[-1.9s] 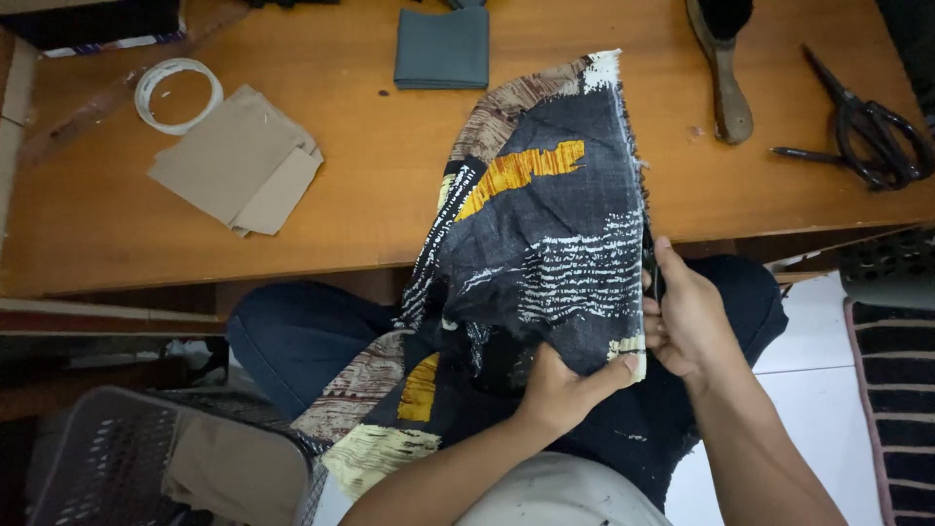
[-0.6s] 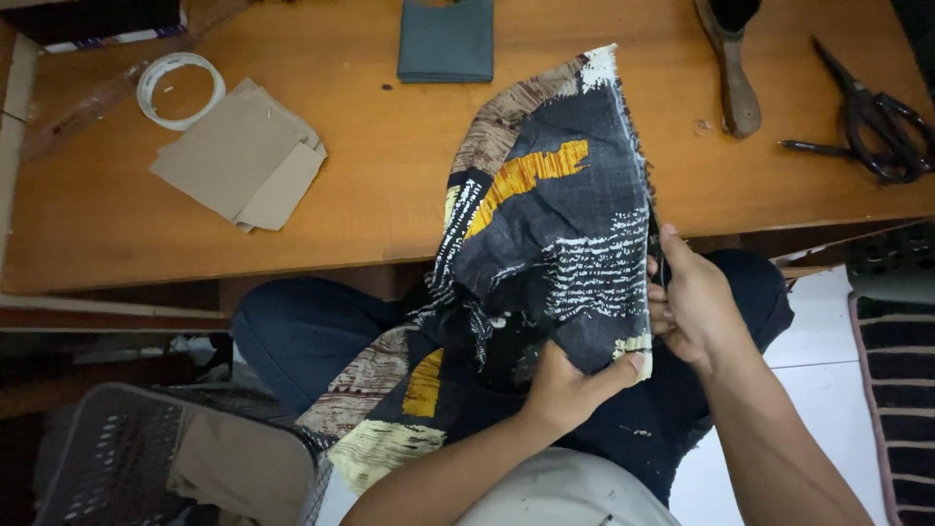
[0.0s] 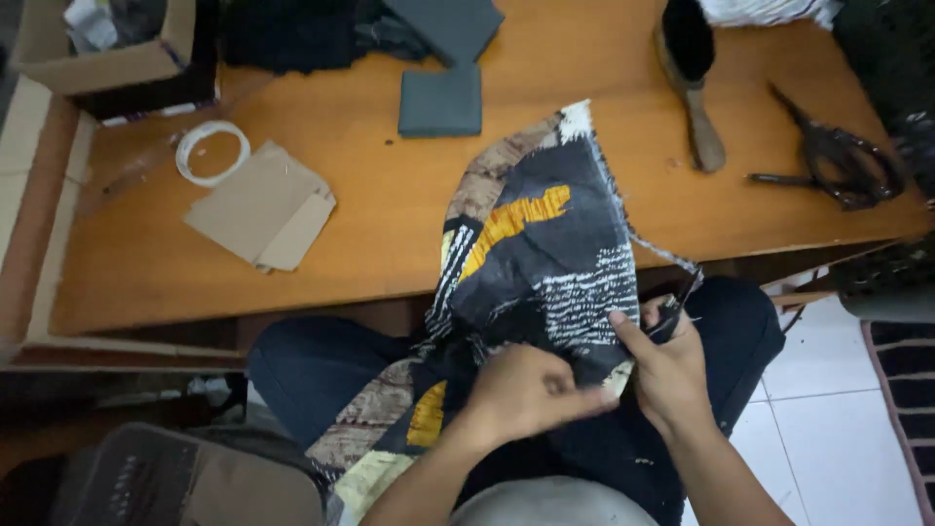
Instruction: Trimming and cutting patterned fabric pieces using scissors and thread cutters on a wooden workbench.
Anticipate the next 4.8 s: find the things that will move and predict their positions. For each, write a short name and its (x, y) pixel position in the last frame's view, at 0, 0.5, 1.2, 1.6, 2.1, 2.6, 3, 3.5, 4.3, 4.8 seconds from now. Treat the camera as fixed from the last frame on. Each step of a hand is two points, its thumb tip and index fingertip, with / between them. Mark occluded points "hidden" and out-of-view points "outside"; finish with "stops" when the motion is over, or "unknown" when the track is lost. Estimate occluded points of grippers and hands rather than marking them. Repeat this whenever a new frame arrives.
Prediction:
patterned fabric piece: (519, 278) (521, 240) (534, 215) (539, 195) (540, 185) (543, 177) (546, 184) (549, 163) stops
small black thread snips: (672, 310) (657, 302) (663, 308) (752, 379) (646, 324) (650, 326) (653, 342) (655, 321) (647, 324) (640, 304)
left hand: (609, 378)/(558, 408) (520, 201)/(519, 141) (617, 169)/(614, 102) (611, 229)/(598, 93) (613, 275)/(604, 104) (621, 240)/(594, 120) (617, 261)/(597, 129) (628, 215)/(587, 237) stops
right hand: (616, 312)/(654, 329) (601, 312)/(639, 322) (605, 317)/(640, 324) (753, 343)/(731, 370) (653, 303)/(633, 337) (657, 307)/(637, 347) (661, 326)/(646, 364) (661, 305)/(644, 342) (655, 303)/(635, 338) (649, 284)/(625, 322)

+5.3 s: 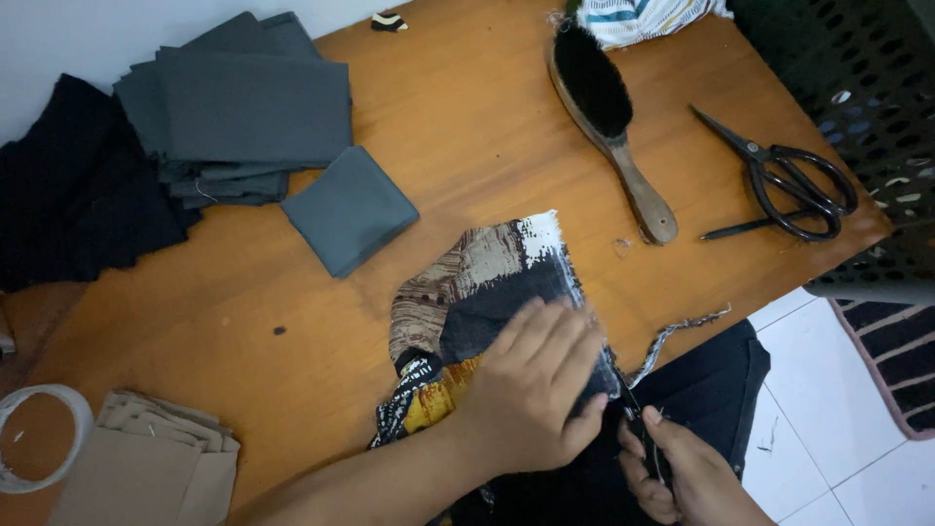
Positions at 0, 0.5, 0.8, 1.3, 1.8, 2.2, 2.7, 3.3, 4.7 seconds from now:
left hand: (604, 395)/(599, 329) (595, 379)/(551, 285) (596, 381)/(550, 284) (593, 379)/(550, 285) (592, 378)/(548, 285) (590, 381)/(548, 285) (594, 387)/(547, 286) (596, 385)/(602, 359) (606, 400)/(585, 420)
right hand: (642, 401)/(632, 452) (641, 402)/(631, 457) (645, 403)/(637, 458) (647, 415)/(638, 467) (641, 417)/(631, 464) (648, 412)/(638, 465) (643, 420)/(632, 470) (658, 410)/(648, 466) (654, 406)/(643, 463)

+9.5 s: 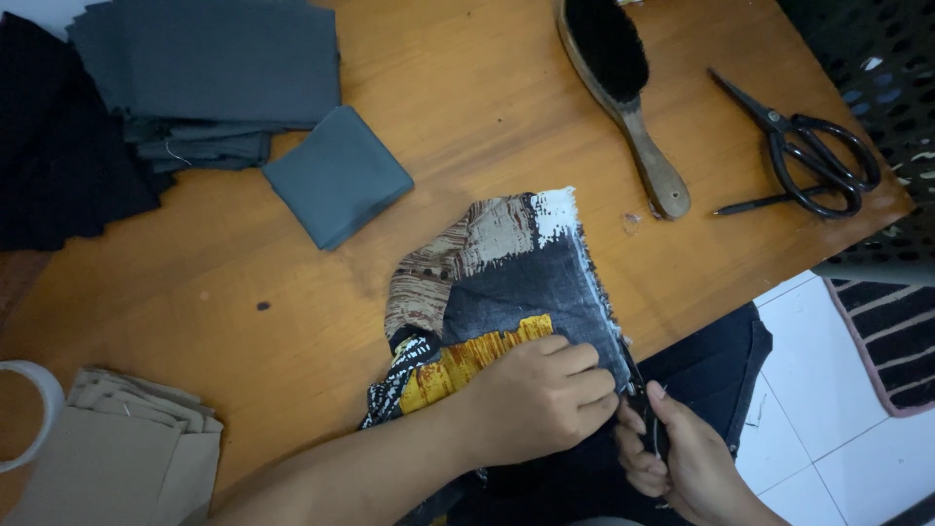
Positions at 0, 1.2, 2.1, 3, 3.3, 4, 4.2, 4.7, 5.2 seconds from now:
patterned fabric piece: (501, 316) (505, 318) (508, 321) (511, 325) (511, 324) (508, 324) (510, 338) (504, 330) (507, 329)
left hand: (609, 382)/(583, 406) (620, 392)/(590, 409) (624, 399)/(582, 417) (628, 407)/(585, 425) (631, 411)/(585, 426) (612, 379)/(582, 272) (614, 382)/(582, 272) (618, 400)/(565, 286) (599, 368)/(575, 279)

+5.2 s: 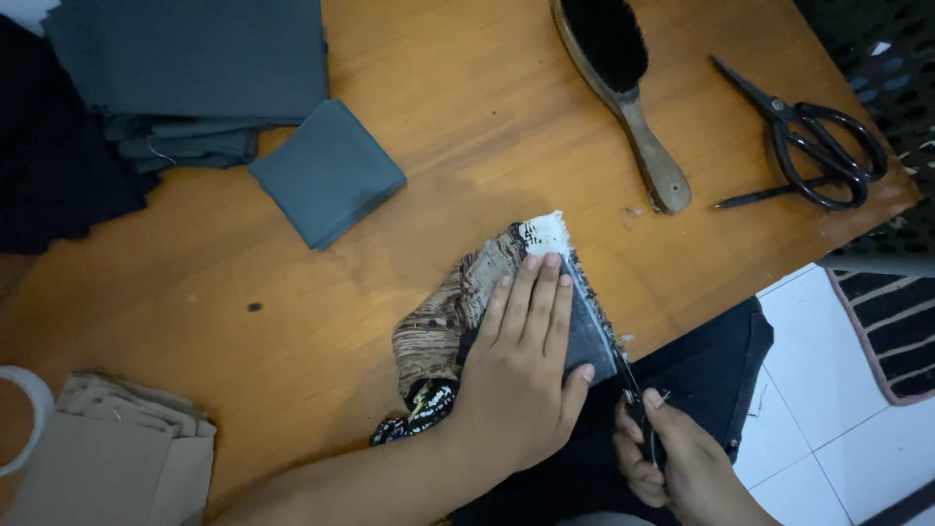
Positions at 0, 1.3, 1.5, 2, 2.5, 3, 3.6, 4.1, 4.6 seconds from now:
small black thread snips: (634, 402) (628, 391) (627, 391) (632, 391) (633, 388) (632, 385) (634, 387) (636, 382) (644, 394)
left hand: (596, 367)/(571, 277) (586, 363)/(551, 274) (587, 363)/(549, 272) (588, 361)/(549, 270) (588, 362)/(551, 272) (587, 363)/(550, 272) (588, 366)/(550, 272) (593, 370)/(578, 310) (609, 387)/(583, 408)
right hand: (646, 382)/(629, 439) (639, 369)/(625, 429) (638, 368)/(623, 428) (645, 366)/(633, 426) (641, 356)/(631, 418) (637, 352)/(630, 416) (645, 359)/(635, 422) (648, 357)/(640, 419) (659, 374)/(647, 435)

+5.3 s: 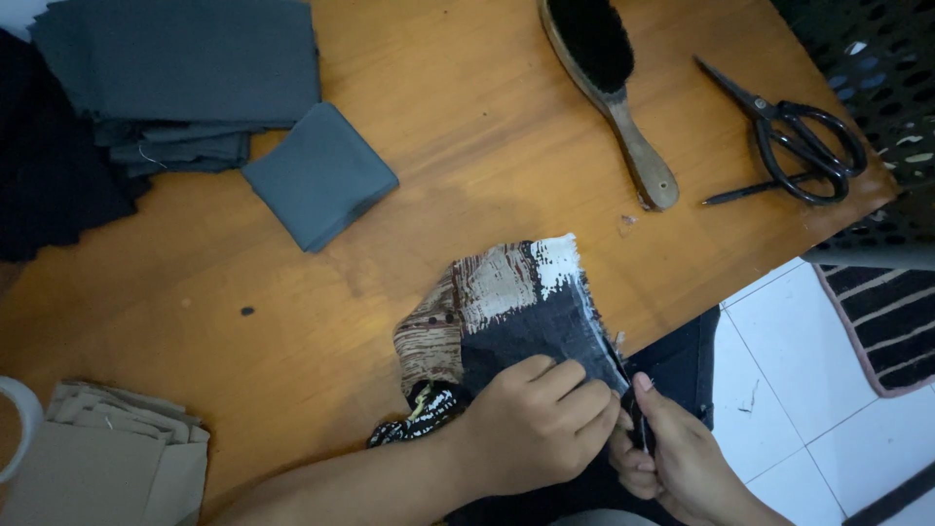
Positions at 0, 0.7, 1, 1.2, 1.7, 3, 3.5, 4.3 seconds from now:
left hand: (616, 398)/(586, 419) (623, 408)/(582, 428) (616, 405)/(581, 427) (613, 402)/(581, 426) (620, 418)/(586, 431) (623, 423)/(590, 433) (631, 442)/(591, 444) (606, 376)/(588, 357)

